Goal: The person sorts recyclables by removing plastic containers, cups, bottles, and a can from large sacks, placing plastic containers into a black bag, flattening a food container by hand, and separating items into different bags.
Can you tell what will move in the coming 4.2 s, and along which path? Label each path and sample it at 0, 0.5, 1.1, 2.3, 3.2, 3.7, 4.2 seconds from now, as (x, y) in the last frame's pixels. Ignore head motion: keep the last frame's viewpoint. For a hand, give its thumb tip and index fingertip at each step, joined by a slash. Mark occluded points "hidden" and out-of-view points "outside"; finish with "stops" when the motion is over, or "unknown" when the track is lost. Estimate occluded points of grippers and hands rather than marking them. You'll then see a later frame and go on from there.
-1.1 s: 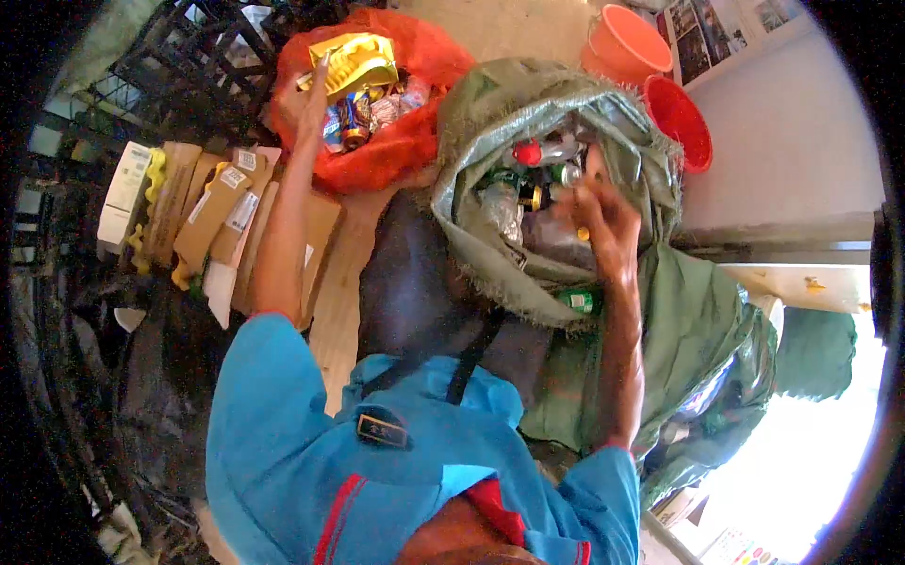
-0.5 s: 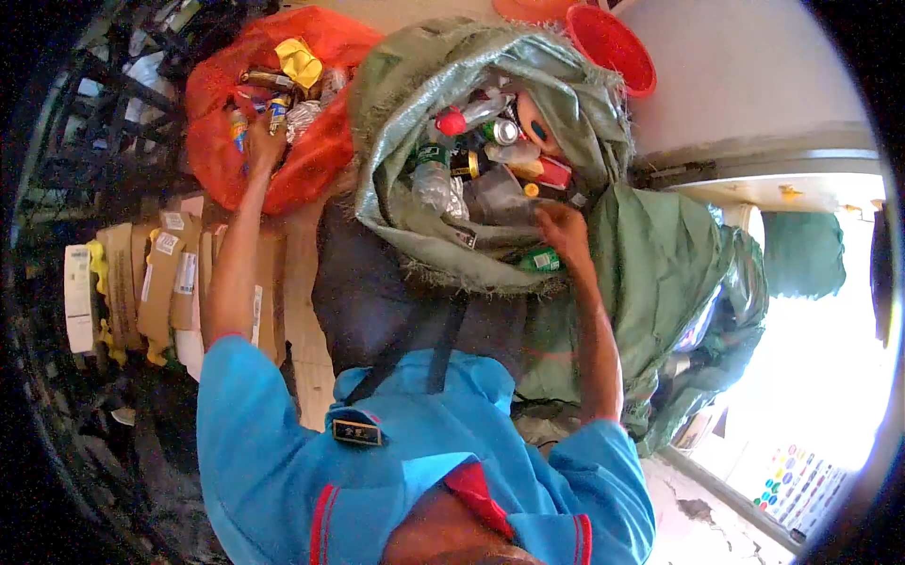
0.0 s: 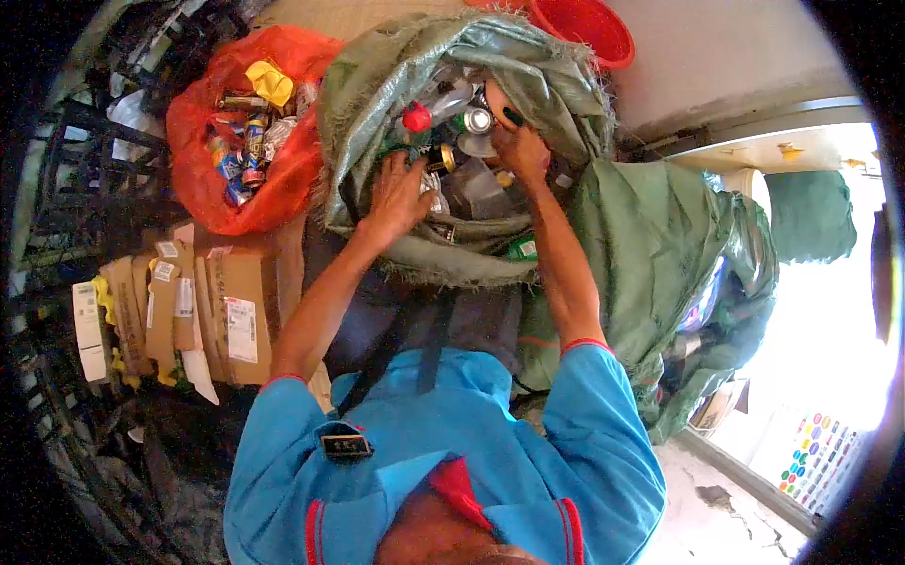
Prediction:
round translucent plastic tub: (478, 143) (460, 158) (433, 139) (422, 135) (459, 181) (468, 198) (471, 199)
clear rectangular plastic container: (475, 189) (475, 189) (488, 192) (471, 202) (481, 201) (540, 172) (477, 219)
left hand: (428, 193)/(425, 162) (457, 192)/(462, 156) (430, 175)/(434, 154) (435, 141)/(405, 127) (452, 164)/(450, 155) (458, 194)/(442, 176) (455, 195)/(434, 183)
right hand: (495, 143)/(514, 139) (491, 164)/(491, 157) (523, 204)/(527, 201) (500, 246)/(501, 230) (487, 240)/(485, 225) (547, 202)/(538, 205) (494, 215)/(508, 210)

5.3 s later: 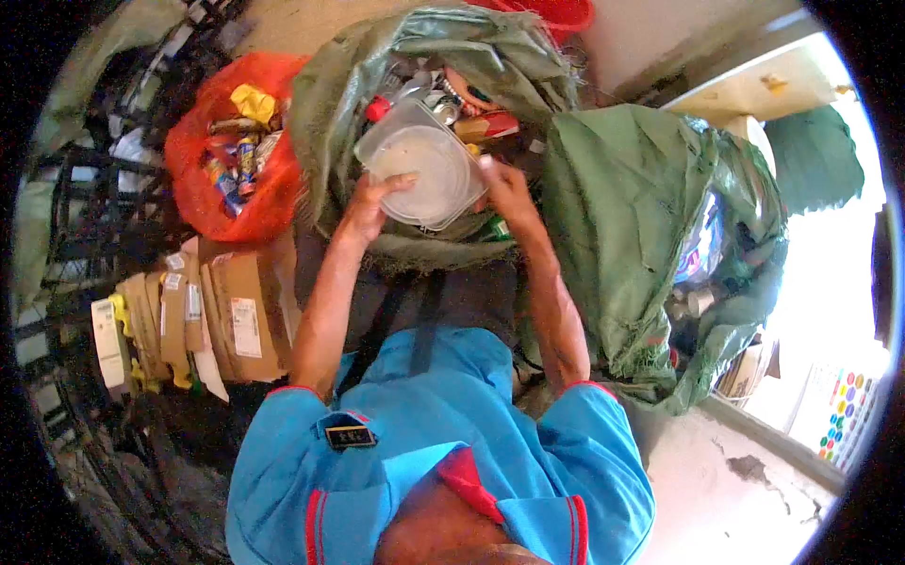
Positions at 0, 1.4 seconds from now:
round translucent plastic tub: (420, 175) (181, 476)
clear rectangular plastic container: (416, 162) (185, 478)
left hand: (409, 183)/(409, 161) (186, 496)/(153, 490)

